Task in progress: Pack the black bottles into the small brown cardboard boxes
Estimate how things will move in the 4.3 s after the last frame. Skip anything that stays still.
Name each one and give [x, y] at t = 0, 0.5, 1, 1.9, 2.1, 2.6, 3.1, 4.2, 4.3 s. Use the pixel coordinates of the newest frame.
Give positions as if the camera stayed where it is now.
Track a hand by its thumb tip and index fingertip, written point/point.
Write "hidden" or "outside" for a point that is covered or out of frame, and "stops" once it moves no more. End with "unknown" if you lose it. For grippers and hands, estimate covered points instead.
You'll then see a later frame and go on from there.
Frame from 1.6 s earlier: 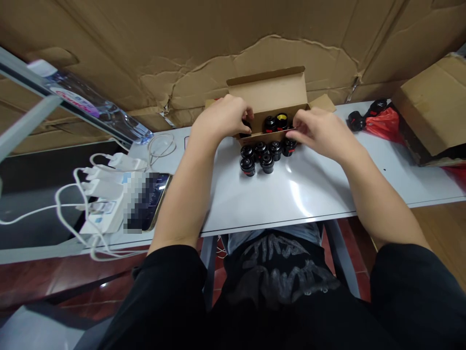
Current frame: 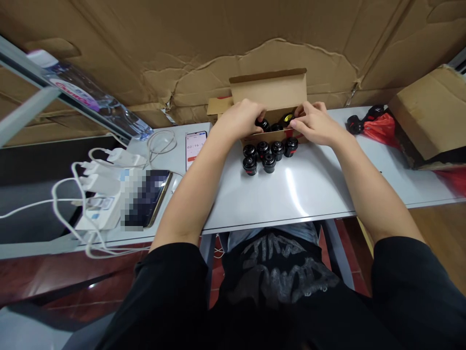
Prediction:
black bottle with red tab: [287, 120] hidden hidden [319, 93] [323, 99] [313, 133] [304, 142] stops
black bottle with red tab: [263, 123] [261, 125] [261, 126] [316, 171] [314, 172] [310, 169] [307, 165] [292, 164] [292, 164]
left hand: [259, 132]/[262, 125] [261, 135]/[268, 127] [264, 137]/[268, 129] [302, 173]/[306, 169] [300, 174]/[301, 169] [302, 173]/[300, 164] [298, 168]/[301, 157] [266, 170]/[265, 146] [275, 182]/[282, 164]
right hand: [287, 119]/[288, 134] [285, 117]/[286, 132] [281, 114]/[285, 131] [294, 123]/[305, 81] [310, 107]/[310, 87] [312, 140]/[303, 133] [311, 144]/[298, 139] [272, 137]/[265, 132] [269, 138]/[262, 127]

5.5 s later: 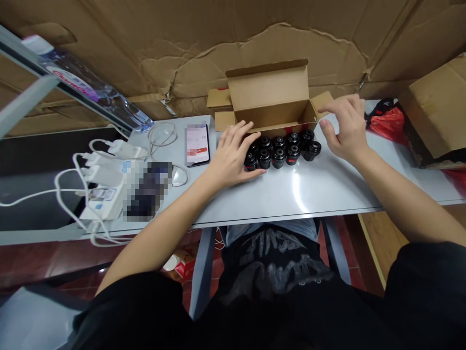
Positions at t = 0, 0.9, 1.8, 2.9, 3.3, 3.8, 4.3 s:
black bottle with red tab: [251, 160] [251, 160] [254, 107] [265, 108] [262, 111] [266, 116] [266, 113]
left hand: [265, 172]/[260, 134] [263, 173]/[251, 137] [243, 104]/[241, 103] [248, 125]/[254, 126] unknown
right hand: [319, 119]/[310, 112] [310, 141]/[294, 126] [242, 113]/[239, 107] [256, 114]/[253, 106] [257, 118]/[254, 108] [258, 125]/[258, 116] [257, 123]/[257, 115]

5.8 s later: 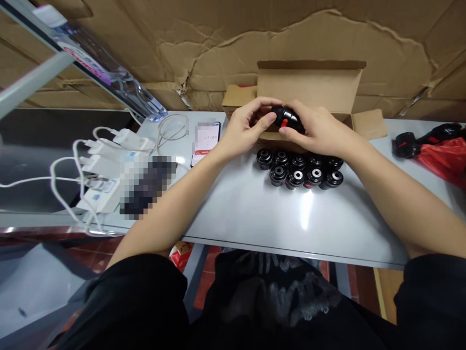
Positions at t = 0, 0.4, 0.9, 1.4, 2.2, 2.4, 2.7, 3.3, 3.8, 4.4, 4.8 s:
black bottle with red tab: [286, 119] [285, 118] [285, 122] [283, 118] [285, 120] [282, 121] [283, 122] [283, 119] [285, 123] [278, 118] [264, 126]
left hand: [276, 118]/[281, 109] [275, 117]/[280, 111] [275, 119]/[278, 113] [275, 120]/[278, 112] [274, 122]/[277, 111] [274, 126]/[276, 112] [277, 123]/[280, 112] [275, 124]/[278, 109] [277, 127]/[282, 110] [277, 124]/[276, 109] [271, 130]/[264, 123]
right hand: [280, 130]/[277, 119] [278, 128]/[276, 122] [278, 131]/[277, 122] [278, 127]/[275, 122] [275, 132]/[273, 122] [276, 130]/[270, 120] [277, 133]/[278, 124] [278, 127]/[271, 120] [281, 135]/[277, 123] [280, 129]/[270, 109] [287, 123]/[289, 130]

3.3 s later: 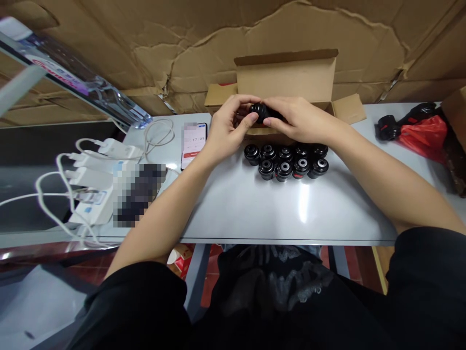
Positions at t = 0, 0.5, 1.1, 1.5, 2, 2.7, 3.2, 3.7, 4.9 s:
black bottle with red tab: [265, 113] [268, 116] [260, 112] [249, 122] [248, 120] [250, 122] stops
black bottle with red tab: [252, 154] [252, 154] [252, 154] [252, 154] [252, 154] [252, 154] [251, 154] [244, 147] [248, 117]
left hand: [256, 118]/[260, 103] [259, 121]/[263, 104] [258, 118]/[258, 103] [256, 125]/[249, 119] [257, 125]/[251, 118] [258, 126]/[249, 118] [251, 157]/[256, 148] [241, 158]/[241, 135] [258, 130]/[246, 109]
right hand: [261, 121]/[254, 115] [266, 129]/[261, 117] [263, 122]/[251, 104] [270, 117]/[274, 123] [270, 117]/[273, 127] [265, 118]/[273, 130] [268, 117]/[275, 129] [266, 119]/[276, 130] [274, 118]/[279, 129]

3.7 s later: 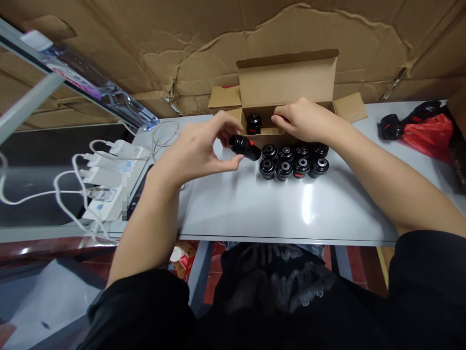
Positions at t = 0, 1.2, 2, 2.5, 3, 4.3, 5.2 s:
black bottle with red tab: [245, 147] [250, 118] [252, 118] [236, 107] [238, 111] [239, 109] [245, 110]
left hand: [242, 157]/[242, 136] [259, 130]/[248, 110] [256, 131]/[249, 109] [242, 120]/[233, 102] [246, 123]/[236, 103] [248, 127]/[236, 105] [249, 132]/[237, 108]
right hand: [267, 119]/[278, 130] [275, 118]/[281, 129] [283, 115]/[286, 124] [288, 96]/[289, 112] unknown

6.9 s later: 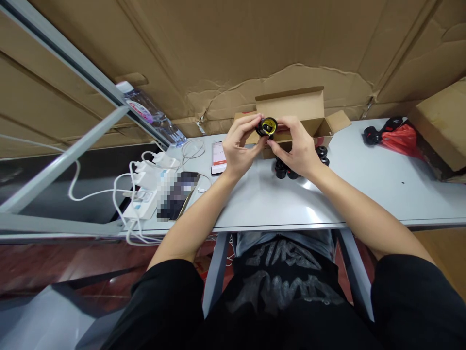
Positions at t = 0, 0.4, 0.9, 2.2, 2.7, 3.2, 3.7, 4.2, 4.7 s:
black bottle with red tab: [267, 127] [270, 125] [259, 119] [267, 137] hidden hidden hidden [264, 137] [264, 137]
black bottle with red tab: [280, 169] [280, 169] [280, 169] [280, 169] [280, 167] [273, 142] [276, 137] [289, 125] [291, 123]
left hand: [268, 138]/[263, 116] [265, 140]/[266, 117] [269, 131]/[261, 109] [274, 130]/[272, 135] [275, 133]/[270, 138] [272, 145]/[273, 139] [275, 149]/[271, 132] [261, 138]/[258, 130] [259, 136]/[252, 136]
right hand: [273, 141]/[266, 122] [271, 137]/[273, 118] [287, 119]/[282, 120] [290, 135]/[281, 138] [273, 168]/[277, 164] [273, 150]/[269, 139] [268, 142]/[267, 126] [270, 130]/[274, 116] [280, 129]/[282, 116]

